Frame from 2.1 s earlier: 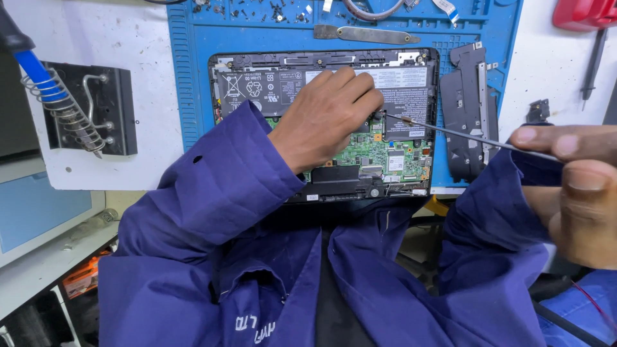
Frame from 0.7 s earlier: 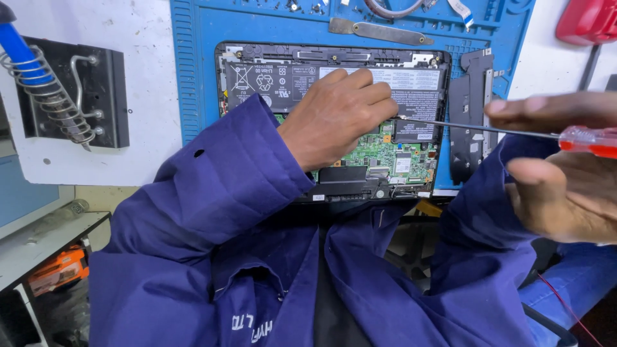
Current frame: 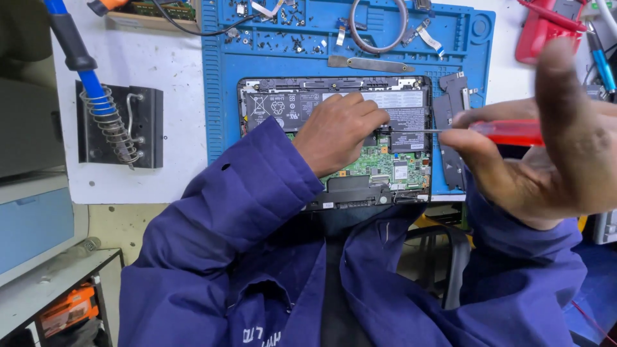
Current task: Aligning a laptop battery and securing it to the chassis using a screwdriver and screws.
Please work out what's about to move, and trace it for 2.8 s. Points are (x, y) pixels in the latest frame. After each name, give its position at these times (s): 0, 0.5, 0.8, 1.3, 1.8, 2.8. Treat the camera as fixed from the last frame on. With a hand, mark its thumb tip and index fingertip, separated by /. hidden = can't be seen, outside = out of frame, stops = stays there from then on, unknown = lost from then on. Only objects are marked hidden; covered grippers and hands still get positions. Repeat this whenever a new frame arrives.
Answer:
red-handled screwdriver: (463, 131) (475, 130) (474, 131) (477, 130) (484, 127) (521, 200)
left hand: (354, 125)/(380, 123) (357, 126)/(379, 124) (357, 125)/(380, 124) (358, 126)/(379, 125) (357, 126)/(380, 125) (370, 127)/(379, 116)
right hand: (448, 127)/(549, 53) (469, 135)/(516, 70) (462, 125)/(537, 68) (462, 115)/(543, 66) (504, 105)/(525, 93) (539, 240)/(512, 194)

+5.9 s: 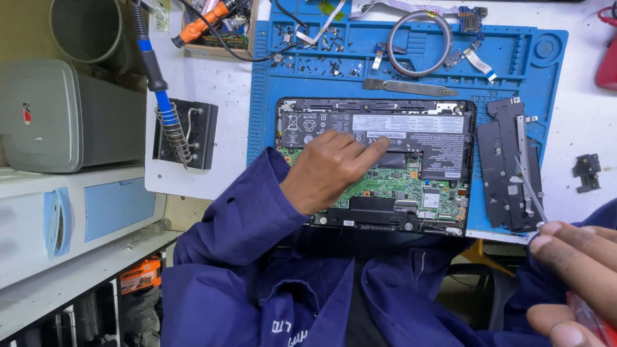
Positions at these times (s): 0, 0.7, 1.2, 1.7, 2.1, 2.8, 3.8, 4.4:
red-handled screwdriver: (550, 231) (520, 217) (501, 218) (451, 179) (441, 160) (433, 150) (417, 157) (431, 160)
left hand: (352, 147)/(382, 141) (364, 151)/(379, 148) (361, 150)/(373, 130) (364, 149)/(373, 149) (360, 147)/(373, 149) (346, 140)/(373, 140) (385, 168)/(392, 147) (384, 156)/(389, 155)
right hand: (547, 319)/(542, 239) (524, 281)/(514, 209) (537, 277)/(500, 222) (470, 175)/(441, 167) (443, 160)/(438, 154) (429, 167)/(459, 122) (410, 191)/(432, 128) (449, 168)/(436, 149)

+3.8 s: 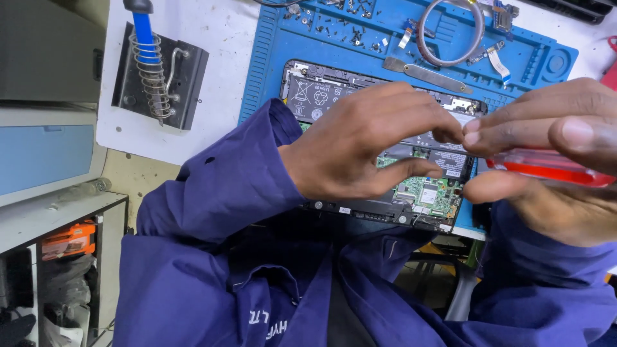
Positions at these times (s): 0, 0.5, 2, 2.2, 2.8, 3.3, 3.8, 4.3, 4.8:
red-handled screwdriver: (501, 159) (498, 163) hidden (543, 183) (543, 169) (544, 168) (538, 167) (542, 175) (554, 183)
left hand: (440, 164)/(455, 142) (436, 149)/(442, 149) (339, 15)/(370, 20) outside/(356, 2) (331, 4)/(344, 25) (331, 10)/(346, 29) (337, 12)/(355, 21) (343, 13)/(360, 18) (339, 13)/(367, 12)
right hand: (467, 193)/(558, 130) (524, 175)/(507, 152) unknown

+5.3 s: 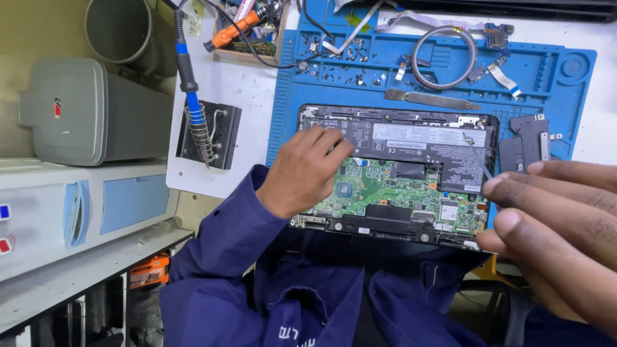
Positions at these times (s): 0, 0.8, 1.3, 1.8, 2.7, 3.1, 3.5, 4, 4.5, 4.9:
red-handled screwdriver: (499, 193) (508, 213) (501, 211) (497, 210) (373, 177) (364, 158) (357, 159) (346, 161) (362, 158) (367, 161)
left hand: (321, 155)/(345, 145) (319, 158)/(343, 151) (345, 151)/(344, 147) (346, 152)/(346, 145) (349, 162)/(350, 150) (347, 156)/(348, 150) (346, 156)/(347, 150) (343, 152)/(350, 149) (357, 172)/(336, 159) (341, 157)/(348, 166)
right hand: (488, 253)/(509, 219) (529, 286)/(531, 223) (537, 268)/(520, 196) (529, 269)/(514, 199) (399, 182)/(403, 161) (388, 145)/(393, 132) (379, 141)/(380, 125) (352, 171)/(356, 117) (330, 150)/(375, 144) (353, 233)/(351, 145)

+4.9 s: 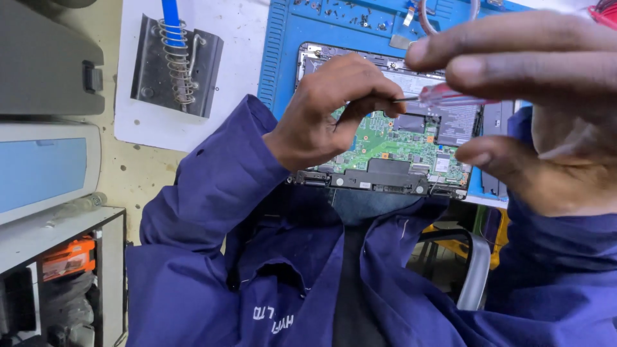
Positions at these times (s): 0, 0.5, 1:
red-handled screwdriver: (420, 97) (422, 89) (421, 84)
left hand: (384, 95)/(400, 103) (394, 93)/(397, 94) (397, 96)/(400, 83)
right hand: (447, 165)/(468, 54) (404, 128)/(462, 44) (477, 70)/(440, 47)

